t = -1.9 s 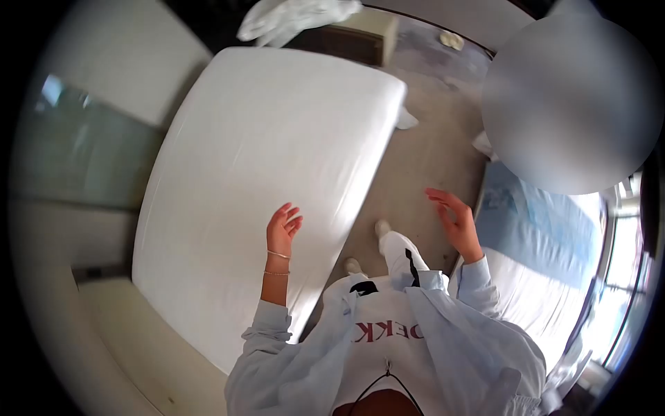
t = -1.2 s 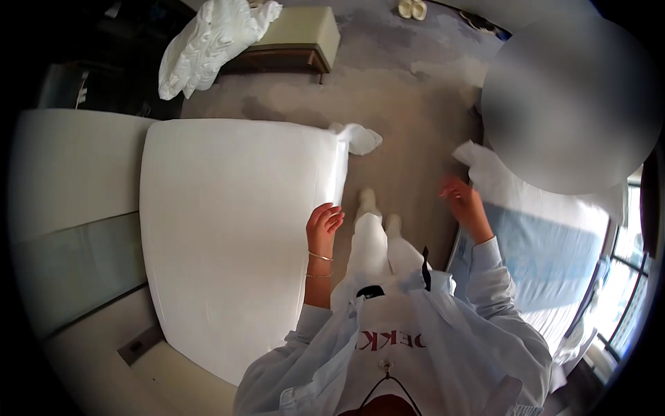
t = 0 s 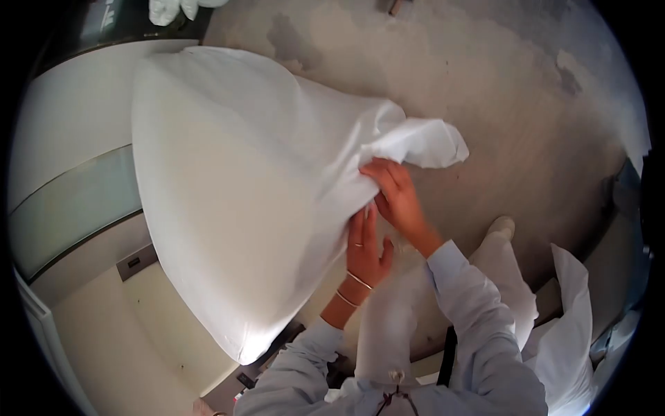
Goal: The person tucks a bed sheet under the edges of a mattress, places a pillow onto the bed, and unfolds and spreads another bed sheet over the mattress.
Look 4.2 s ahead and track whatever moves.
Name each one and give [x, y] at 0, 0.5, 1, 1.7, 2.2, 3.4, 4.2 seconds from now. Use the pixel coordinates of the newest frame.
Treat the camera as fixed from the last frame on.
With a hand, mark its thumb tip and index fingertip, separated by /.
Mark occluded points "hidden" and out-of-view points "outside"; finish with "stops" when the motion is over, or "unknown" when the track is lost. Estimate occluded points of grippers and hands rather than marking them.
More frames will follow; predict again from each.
white bed sheet: [234, 182] [335, 188] [326, 198] [329, 195] [324, 194] [333, 170] [331, 173]
left hand: [385, 238]/[370, 207] [411, 208]/[406, 205] [414, 209]/[407, 193] [405, 204]/[400, 207] [383, 222]/[379, 218] [408, 195]/[409, 185] [380, 211]/[373, 204]
right hand: [380, 189]/[368, 168] [422, 219]/[431, 209] [458, 163]/[460, 155] [418, 205]/[417, 206] [377, 219]/[376, 200] [408, 184]/[400, 182] [413, 171]/[404, 170]

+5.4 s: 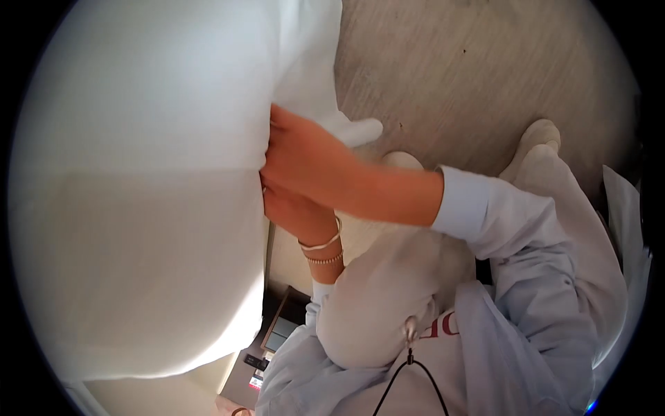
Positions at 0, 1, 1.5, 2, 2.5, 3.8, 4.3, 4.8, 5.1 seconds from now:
white bed sheet: [135, 182] [104, 174] [83, 174] [126, 183] [161, 171] [145, 201] [159, 241] [156, 231] [146, 225]
left hand: [299, 161]/[270, 154] [341, 174]/[362, 156] [312, 163]/[290, 140] [317, 174]/[274, 177] [317, 188]/[299, 178] [301, 197]/[286, 194] [321, 213]/[318, 197] [314, 204]/[283, 206] [305, 188]/[267, 196]
right hand: [263, 158]/[247, 152] outside/[327, 2] outside [362, 73]/[319, 73] [371, 91]/[340, 89] [310, 169]/[292, 159] [358, 143]/[341, 140] [323, 194]/[302, 193] [300, 183]/[287, 178]

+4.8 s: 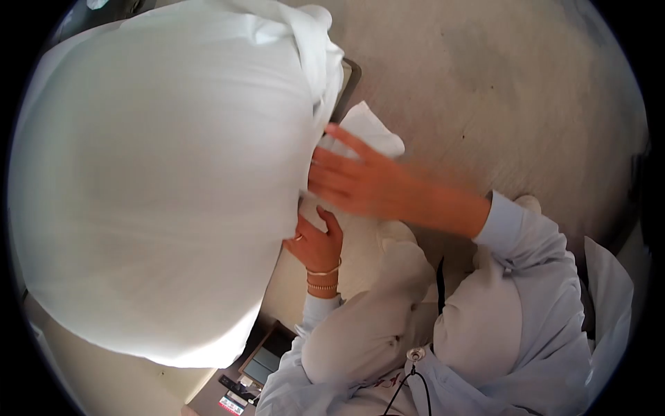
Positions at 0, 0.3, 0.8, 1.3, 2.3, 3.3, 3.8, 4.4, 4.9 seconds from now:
white bed sheet: [156, 182] [150, 178] [167, 189] [162, 190] [161, 179] [161, 185] [169, 183] [169, 191] [166, 190]
left hand: [320, 210]/[287, 200] [314, 190]/[274, 188] [327, 217]/[315, 193] [339, 219]/[316, 201] [327, 219]/[299, 201] [357, 185]/[318, 173] [347, 183]/[319, 170] [345, 187]/[317, 175] [348, 186]/[316, 175]
right hand: [331, 190]/[309, 183] [310, 175]/[298, 168] [357, 166]/[334, 154] [335, 179]/[308, 179] [351, 167]/[324, 168] [391, 129]/[354, 107] [404, 98]/[375, 80] [363, 101]/[349, 83] [355, 127]/[331, 109]

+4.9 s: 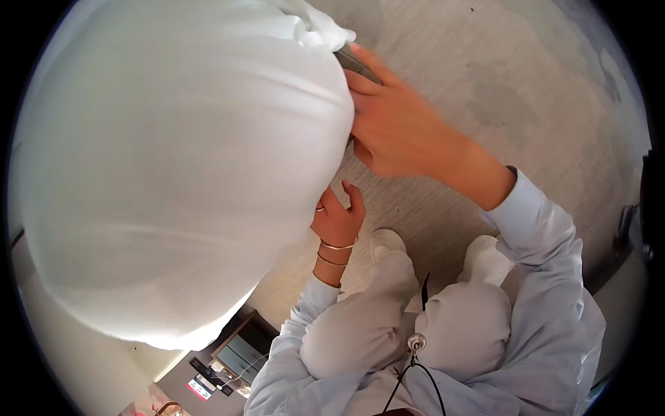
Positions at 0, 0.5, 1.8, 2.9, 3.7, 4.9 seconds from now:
white bed sheet: [171, 166] [173, 185] [191, 163] hidden hidden [272, 255]
left hand: [345, 185]/[318, 170] [348, 215]/[343, 182] [108, 288]/[114, 259] unknown
right hand: [361, 132]/[342, 113] [390, 145]/[364, 138] [257, 92]/[242, 47] unknown

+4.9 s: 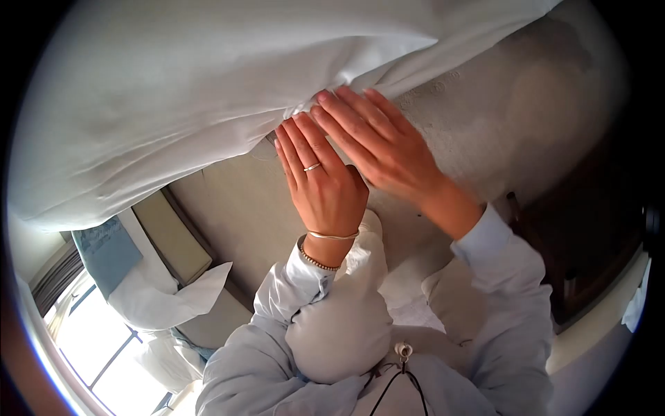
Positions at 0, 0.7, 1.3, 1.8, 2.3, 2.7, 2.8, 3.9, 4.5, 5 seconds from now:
white bed sheet: [177, 73] [167, 50] [156, 63] [160, 52] [159, 24] [164, 24] [170, 24] [188, 16] [200, 4] [193, 5]
left hand: [336, 146]/[305, 113] [330, 144]/[312, 103] [357, 91]/[326, 65] [335, 122]/[333, 88] [337, 118]/[339, 82] [338, 118]/[344, 81] [341, 119]/[346, 83] [341, 120]/[345, 87] [338, 119]/[348, 83] [338, 116]/[343, 80]
right hand: [344, 141]/[321, 115] [365, 136]/[350, 113] [332, 85]/[325, 60] [362, 114]/[351, 98] [408, 85]/[379, 62] [430, 66]/[399, 42] [450, 69]/[424, 44] [486, 59]/[465, 20] [500, 54]/[487, 12] [483, 12]/outside

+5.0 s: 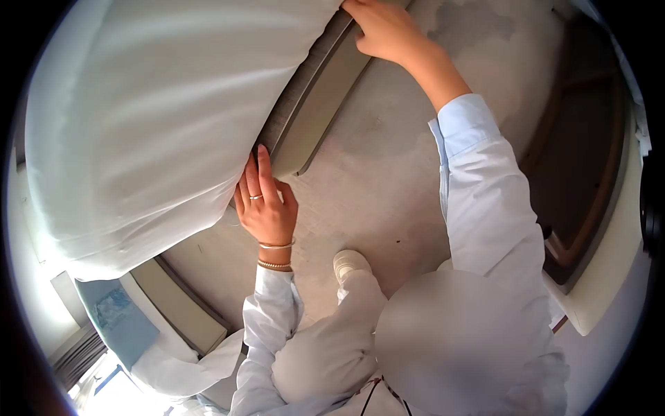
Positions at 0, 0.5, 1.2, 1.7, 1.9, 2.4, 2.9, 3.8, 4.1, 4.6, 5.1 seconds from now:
white bed sheet: [151, 104] [161, 57] [199, 4] [160, 41] [148, 53] outside outside outside outside outside outside
left hand: [270, 180]/[261, 150] [300, 122]/[307, 90] [309, 87]/[325, 81] [307, 96]/[319, 93] [306, 93]/[314, 95] [205, 223]/[182, 180] [153, 297]/[105, 225] unknown
right hand: [364, 34]/outside [392, 19]/outside outside outside outside outside [171, 328]/[105, 219] unknown

